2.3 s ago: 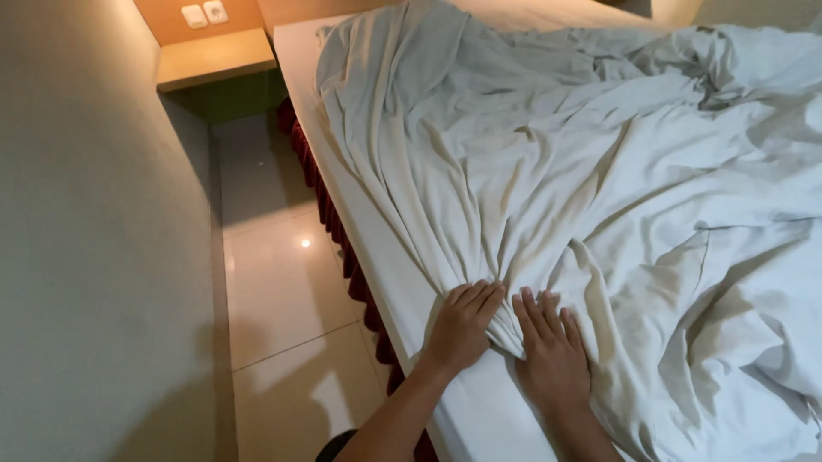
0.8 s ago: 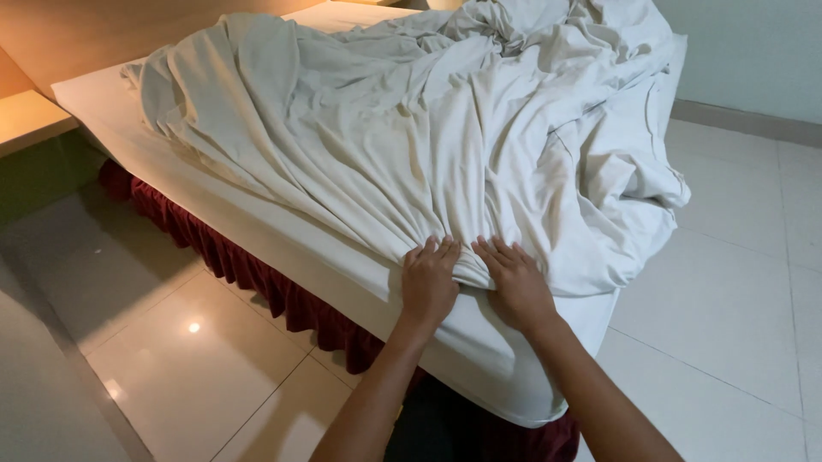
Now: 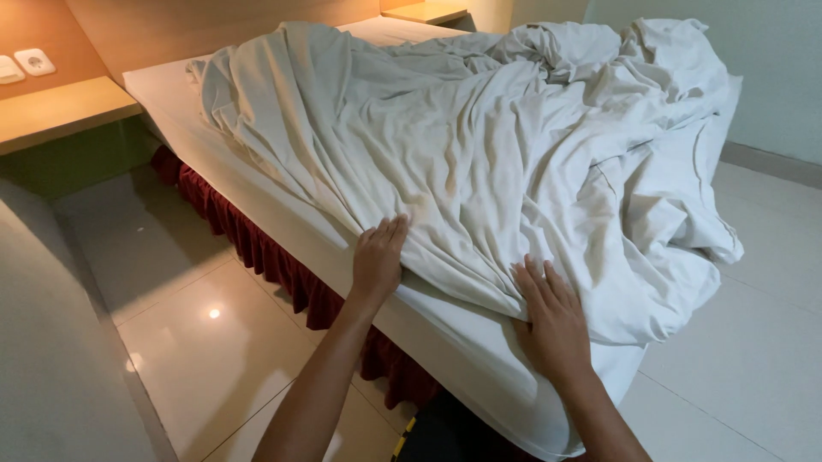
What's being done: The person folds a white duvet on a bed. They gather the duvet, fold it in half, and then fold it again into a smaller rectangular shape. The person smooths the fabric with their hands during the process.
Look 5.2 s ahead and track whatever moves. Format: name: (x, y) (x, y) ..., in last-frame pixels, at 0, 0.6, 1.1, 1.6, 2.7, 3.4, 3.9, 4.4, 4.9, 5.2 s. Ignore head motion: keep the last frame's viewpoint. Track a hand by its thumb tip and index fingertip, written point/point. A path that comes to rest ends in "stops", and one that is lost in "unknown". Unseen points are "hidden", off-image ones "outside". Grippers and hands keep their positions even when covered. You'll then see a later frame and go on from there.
white duvet: (482, 167) (490, 160) (470, 154) (480, 158) (489, 163) (491, 162) (452, 163) (456, 165) (456, 165) (447, 165)
left hand: (390, 245)/(404, 216) (450, 306)/(458, 254) (636, 362)/(637, 302) (619, 246)/(618, 234) (639, 381)/(670, 372) (571, 397)/(610, 348) (430, 302)/(449, 235) (388, 266)/(406, 224) (348, 295)/(359, 253) (399, 338)/(403, 271)
right hand: (522, 317)/(517, 267) (516, 324)/(528, 268) (676, 378)/(708, 324) (662, 364)/(713, 319) (658, 386)/(716, 336) (621, 443)/(677, 360) (506, 352)/(529, 290) (471, 312)/(468, 248) (419, 339)/(410, 291) (488, 309)/(495, 270)

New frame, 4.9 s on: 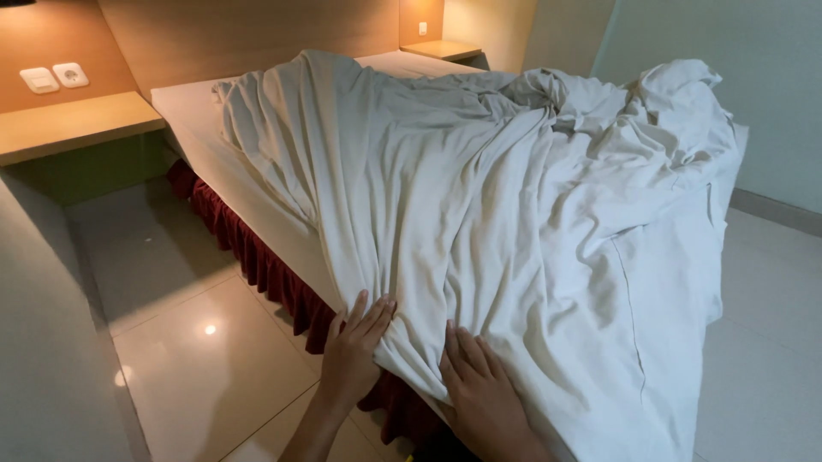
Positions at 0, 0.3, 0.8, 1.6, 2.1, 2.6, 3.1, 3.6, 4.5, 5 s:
white duvet: (495, 218) (490, 219) (501, 221) (482, 222) (490, 223) (483, 223) (492, 232) (491, 228) (486, 223) (519, 231)
left hand: (377, 344)/(392, 300) (441, 395)/(447, 323) (595, 363)/(541, 301) (682, 392)/(667, 352) (650, 358)/(651, 353) (706, 374)/(688, 361) (622, 381)/(617, 377) (657, 309)/(657, 305) (622, 430)/(621, 396) (525, 436)/(564, 363)
right hand: (455, 396)/(447, 343) (529, 366)/(533, 325) (615, 364)/(618, 340) (742, 397)/(746, 386) (658, 385)/(670, 357) (732, 394)/(736, 377) (640, 449)/(647, 383) (651, 426)/(657, 382) (716, 412)/(722, 404) (600, 449)/(610, 383)

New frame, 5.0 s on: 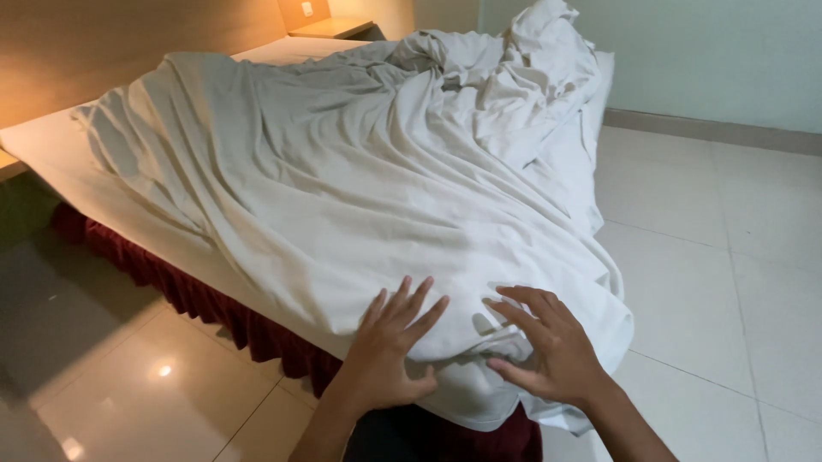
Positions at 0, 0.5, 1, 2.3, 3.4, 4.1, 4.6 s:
white duvet: (379, 186) (379, 194) (376, 184) (384, 178) (374, 191) (393, 180) (402, 176)
left hand: (431, 372)/(448, 296) (406, 368)/(393, 289) (360, 314)/(376, 274) (311, 335)/(320, 305) (218, 335)/(227, 300) (335, 272)/(320, 239) (413, 231)/(398, 212)
right hand: (492, 362)/(490, 301) (459, 349)/(444, 278) (469, 361)/(422, 291) (382, 319)/(378, 268) (321, 340)/(302, 284) (408, 262)/(411, 229) (488, 236)/(496, 209)

